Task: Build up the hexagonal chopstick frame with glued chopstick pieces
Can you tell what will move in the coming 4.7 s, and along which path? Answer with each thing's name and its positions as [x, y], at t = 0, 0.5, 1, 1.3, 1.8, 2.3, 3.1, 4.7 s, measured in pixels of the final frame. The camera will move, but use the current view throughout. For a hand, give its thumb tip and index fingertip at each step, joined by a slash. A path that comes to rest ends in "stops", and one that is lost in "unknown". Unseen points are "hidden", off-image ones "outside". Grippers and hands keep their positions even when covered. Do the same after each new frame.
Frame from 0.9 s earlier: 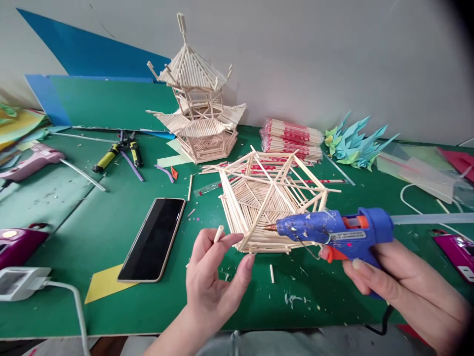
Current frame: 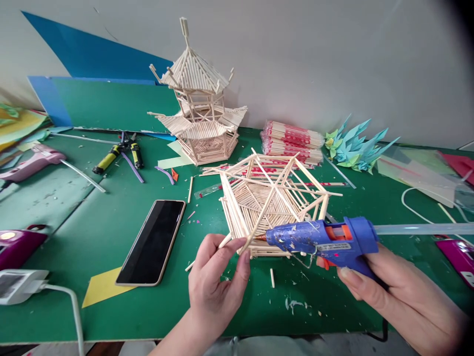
blue hot glue gun: [333, 242] [335, 241] [332, 241] [331, 241] [333, 241] [337, 242] [346, 245] hidden
right hand: [339, 273]/[318, 244] [340, 269]/[321, 249] [339, 266]/[319, 246] [338, 265]/[326, 264] [339, 266]/[325, 260] [344, 271]/[327, 255] [350, 275]/[332, 254] unknown

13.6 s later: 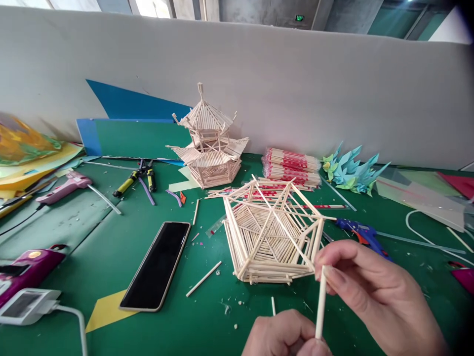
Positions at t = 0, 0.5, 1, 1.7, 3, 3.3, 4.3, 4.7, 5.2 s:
cut chopstick piece: [321, 305] [282, 317] [266, 266] [265, 263] [264, 262] [264, 260] [300, 263] [299, 263] [286, 260]
right hand: [323, 271]/[323, 273] [294, 298]/[288, 312] [292, 264]/[286, 275] [288, 260]/[285, 274] [287, 258]/[285, 273] [285, 260]/[281, 272] [320, 275]/[321, 280] [319, 275]/[321, 280] [318, 267]/[311, 262]

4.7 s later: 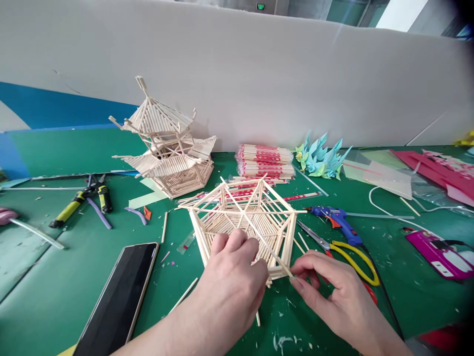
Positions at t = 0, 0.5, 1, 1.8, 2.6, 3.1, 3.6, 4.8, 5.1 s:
cut chopstick piece: [273, 271] [257, 273] [249, 276] [250, 278] [254, 278] [256, 278] [255, 279] [252, 277] [251, 277]
left hand: [262, 272]/[256, 285] [220, 276]/[235, 282] [222, 274]/[232, 289] [219, 275]/[227, 292] [220, 276]/[229, 291] [221, 279]/[234, 282] [226, 277]/[233, 288] stops
right hand: [292, 280]/[295, 285] [290, 274]/[281, 271] [269, 267]/[266, 278] [269, 268]/[269, 283] [280, 263]/[269, 249] [315, 244]/[312, 266] [275, 269]/[265, 270] [269, 267]/[265, 280] [270, 269]/[264, 279]

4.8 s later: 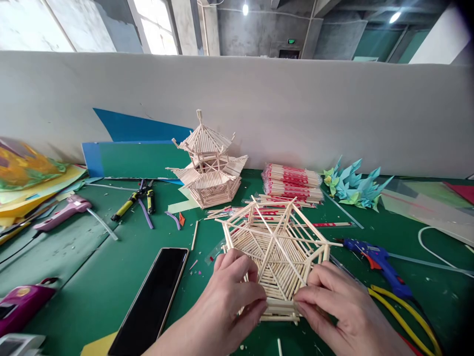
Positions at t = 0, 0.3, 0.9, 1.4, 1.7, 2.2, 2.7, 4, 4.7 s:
cut chopstick piece: [279, 305] [279, 305] [282, 303] [282, 302] [281, 302] [281, 303] [311, 314] [305, 307] [305, 307]
left hand: [262, 298]/[267, 311] [262, 298]/[266, 312] [263, 298]/[266, 313] [262, 298]/[268, 311] [261, 299]/[268, 310] [261, 300]/[268, 311] [286, 313]/[297, 310] [217, 215]/[233, 214] [214, 232]/[231, 234]
right hand: [305, 298]/[300, 311] [306, 300]/[299, 310] [304, 299]/[299, 312] [305, 297]/[299, 311] [306, 302]/[298, 311] [304, 301]/[301, 314] [348, 309]/[339, 294] [337, 295]/[334, 265] [341, 273]/[325, 249]

